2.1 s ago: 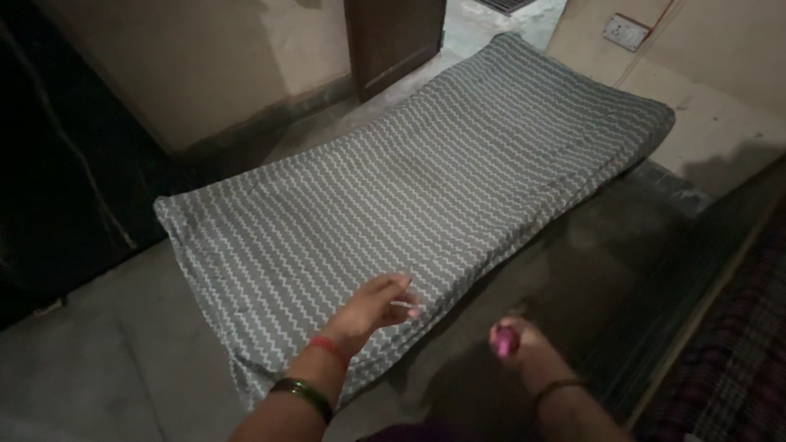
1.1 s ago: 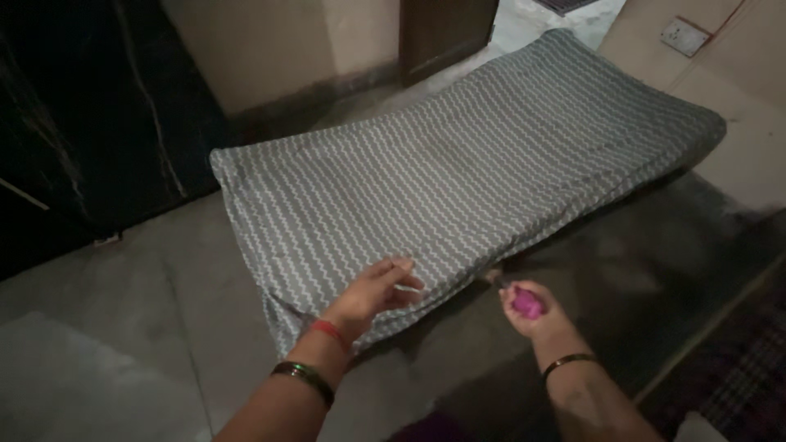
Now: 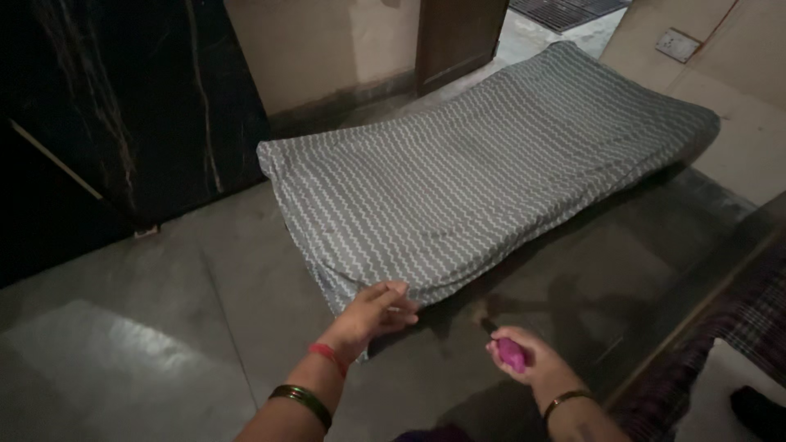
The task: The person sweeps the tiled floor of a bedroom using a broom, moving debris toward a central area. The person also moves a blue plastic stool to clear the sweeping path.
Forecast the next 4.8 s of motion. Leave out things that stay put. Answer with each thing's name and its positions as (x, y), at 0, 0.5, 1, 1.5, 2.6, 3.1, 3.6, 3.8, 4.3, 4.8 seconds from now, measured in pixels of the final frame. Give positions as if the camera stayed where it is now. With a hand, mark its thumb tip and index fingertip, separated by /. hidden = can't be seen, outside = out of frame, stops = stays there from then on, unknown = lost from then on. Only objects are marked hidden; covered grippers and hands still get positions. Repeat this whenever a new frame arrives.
broom with pink and black handle: (495, 334) (484, 337) (506, 332) (532, 339) (515, 339) (532, 321) (548, 319) (545, 323) (539, 317) (515, 348)
left hand: (400, 284)/(406, 289) (399, 289)/(406, 294) (434, 295)/(438, 299) (454, 299)/(454, 300) (453, 309)/(452, 310) (467, 301)/(466, 308) (478, 300)/(474, 302) (480, 300)/(477, 305) (471, 301)/(468, 302) (440, 303)/(442, 307)
right hand: (502, 333)/(503, 333) (496, 348)/(498, 361) (570, 343)/(569, 336) (600, 335)/(581, 310) (577, 357)/(570, 342) (581, 345)/(579, 340) (601, 343)/(598, 338) (609, 351)/(605, 334) (589, 335)/(588, 332) (574, 350)/(565, 330)

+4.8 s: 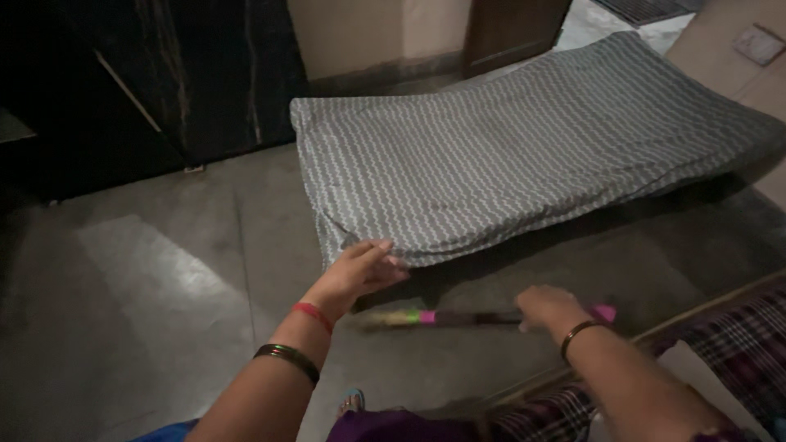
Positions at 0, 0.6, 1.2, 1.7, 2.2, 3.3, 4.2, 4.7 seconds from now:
broom with pink and black handle: (472, 318) (471, 297) (353, 328) (338, 291) (276, 343) (281, 288) (263, 224) (273, 183)
left hand: (385, 242)/(394, 252) (353, 246)/(364, 250) (266, 233)/(287, 236) (206, 236)/(229, 237) (166, 241)/(192, 241) (181, 215)/(204, 217) (177, 151)/(198, 158) (166, 114)/(187, 126)
right hand: (526, 331)/(526, 313) (526, 306)/(522, 283) (399, 336)/(400, 315) (363, 329)/(376, 318) (323, 350)/(333, 336) (302, 295)/(302, 290) (279, 230)/(281, 238) (277, 195)/(280, 203)

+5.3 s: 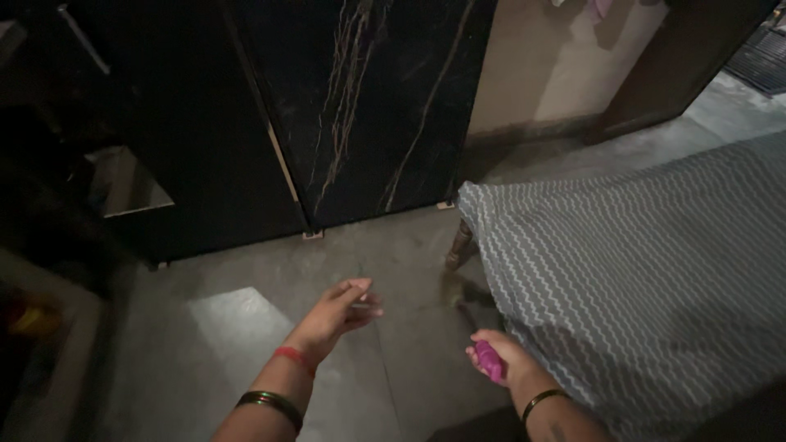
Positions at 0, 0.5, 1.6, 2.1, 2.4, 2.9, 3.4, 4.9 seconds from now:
broom with pink and black handle: (472, 325) (430, 292) (387, 234) (385, 221) (388, 217) (389, 216) (426, 209) (445, 158)
left hand: (363, 280)/(371, 283) (377, 255)/(386, 259) (321, 172)/(326, 175) (312, 154)/(319, 157) (306, 155)/(314, 160) (303, 158)/(309, 162) (327, 152)/(330, 161) (383, 128)/(389, 136)
right hand: (474, 336)/(477, 338) (447, 302)/(447, 311) (405, 245)/(407, 246) (404, 233)/(404, 233) (410, 230)/(410, 230) (406, 224)/(406, 236) (434, 214)/(431, 222) (448, 148)/(447, 150)

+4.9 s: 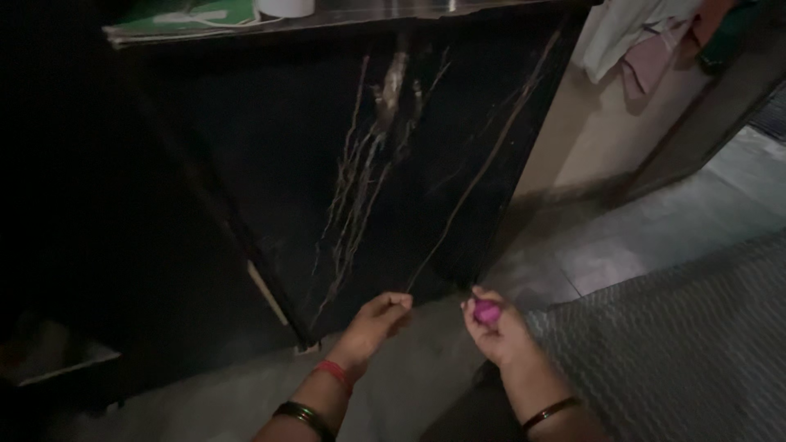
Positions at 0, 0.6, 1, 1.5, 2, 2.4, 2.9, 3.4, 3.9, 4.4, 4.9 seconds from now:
broom with pink and black handle: (479, 304) (498, 181) (462, 167) (426, 137) (462, 139) (475, 143) (488, 149) (556, 135) (627, 120) (682, 97) (713, 87)
left hand: (407, 301)/(413, 303) (484, 200)/(479, 183) (477, 152)/(479, 144) (454, 129)/(450, 125) (487, 133)/(489, 124) (499, 138)/(501, 126) (507, 149)/(515, 133) (569, 139)/(575, 128) (631, 128)/(639, 116) (686, 103)/(691, 96) (723, 90)/(722, 87)
right hand: (483, 294)/(480, 292) (528, 136)/(499, 151) (472, 117)/(462, 124) (470, 85)/(500, 73) (529, 75)/(525, 87) (525, 75)/(526, 89) (520, 96)/(522, 105) (576, 121)/(565, 128) (645, 102)/(634, 111) (693, 100)/(682, 102) (724, 90)/(713, 91)

